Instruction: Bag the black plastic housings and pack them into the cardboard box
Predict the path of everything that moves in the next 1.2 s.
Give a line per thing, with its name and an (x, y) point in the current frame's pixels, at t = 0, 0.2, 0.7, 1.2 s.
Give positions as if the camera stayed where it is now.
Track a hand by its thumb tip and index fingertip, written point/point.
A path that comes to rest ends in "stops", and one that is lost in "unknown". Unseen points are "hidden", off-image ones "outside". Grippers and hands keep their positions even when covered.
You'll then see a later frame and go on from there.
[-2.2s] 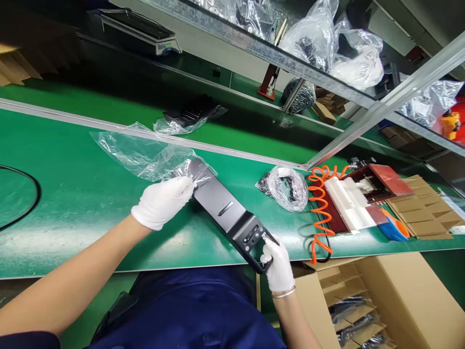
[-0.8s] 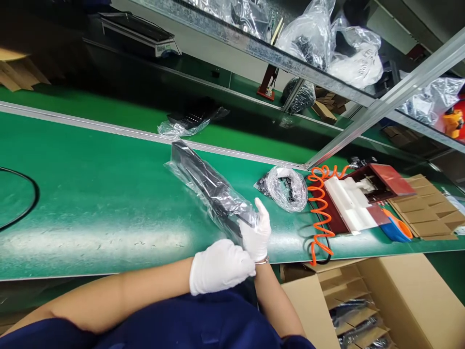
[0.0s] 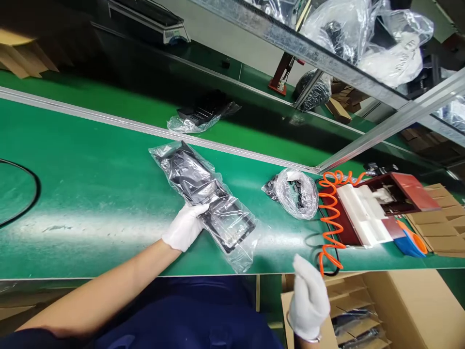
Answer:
black plastic housing: (207, 197) (207, 189) (222, 198) (224, 197)
clear plastic bag: (207, 201) (206, 191) (220, 203) (221, 199)
left hand: (214, 203)/(211, 191) (223, 212)/(217, 192) (232, 228)/(230, 205) (236, 233)/(231, 204)
right hand: (290, 269)/(288, 258) (282, 245)/(281, 230) (243, 264)/(242, 246) (251, 260)/(249, 247)

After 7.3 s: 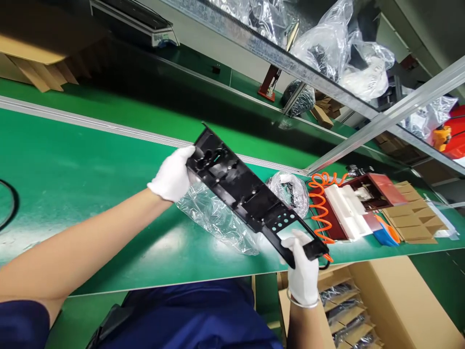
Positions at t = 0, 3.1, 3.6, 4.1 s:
black plastic housing: (251, 197) (235, 220) (242, 226) (241, 226)
left hand: (197, 147)/(206, 152) (164, 200)/(167, 180) (161, 214)/(169, 190) (164, 210)/(177, 190)
right hand: (301, 240)/(294, 236) (309, 233)/(295, 239) (331, 240)/(310, 237) (332, 239)/(308, 248)

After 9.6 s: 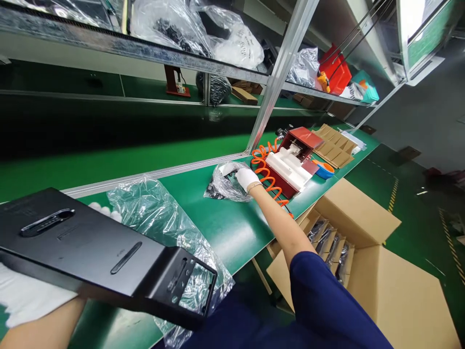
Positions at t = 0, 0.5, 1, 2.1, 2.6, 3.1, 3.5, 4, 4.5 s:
black plastic housing: hidden hidden (105, 270) (136, 276) (126, 282) (116, 284) (29, 307) (52, 281) (70, 301)
small black plastic button: hidden hidden hidden (73, 228) (50, 233) (45, 234) outside outside outside
right hand: (236, 174)/(237, 178) (238, 174)/(238, 178) (227, 172)/(227, 176) (57, 223)/(62, 192) outside/(34, 202) (3, 224)/(50, 183) (72, 258)/(81, 228) outside (23, 292)/(36, 221)

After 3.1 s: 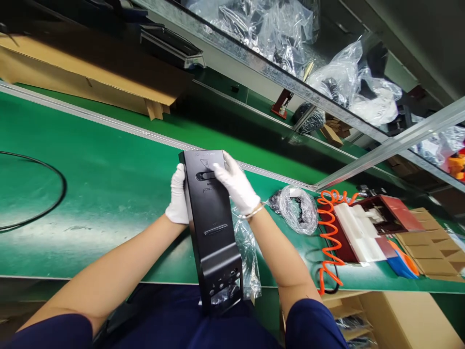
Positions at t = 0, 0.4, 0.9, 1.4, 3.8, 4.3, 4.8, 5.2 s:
black plastic housing: (213, 228) (189, 210) (196, 202) (198, 220) (205, 215) (203, 217) (200, 219) (201, 214)
small black plastic button: (208, 175) (174, 155) (189, 160) (186, 159) (175, 237) (176, 242) (176, 247) (180, 241)
left hand: (178, 163)/(210, 161) (127, 138)/(193, 143) (151, 149)/(199, 148) (148, 149)/(201, 150) (179, 258)/(163, 234) unknown
right hand: (211, 164)/(219, 149) (218, 199)/(213, 181) (145, 263)/(149, 204) (210, 205)/(213, 168) (173, 202)/(187, 178) (181, 198)/(193, 179) (178, 202)/(193, 184) (175, 199)/(190, 178)

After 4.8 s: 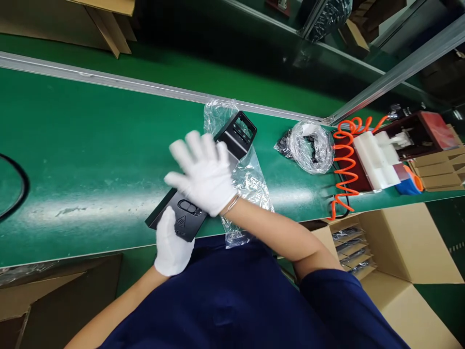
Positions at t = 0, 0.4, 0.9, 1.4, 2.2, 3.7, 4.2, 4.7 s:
black plastic housing: (206, 176) (205, 171) (205, 176) (209, 171) (174, 164) hidden (218, 164) (51, 123)
small black plastic button: (190, 207) (191, 202) (191, 206) (196, 205) (158, 201) hidden (201, 183) (21, 168)
left hand: (171, 202)/(180, 192) (172, 198)/(182, 188) (173, 196)/(183, 186) (177, 200)/(186, 190) (124, 206)/(146, 181) unknown
right hand: (172, 161)/(182, 135) (166, 158)/(175, 128) (173, 158)/(182, 129) (169, 156)/(180, 126) (278, 133)/(278, 119) unknown

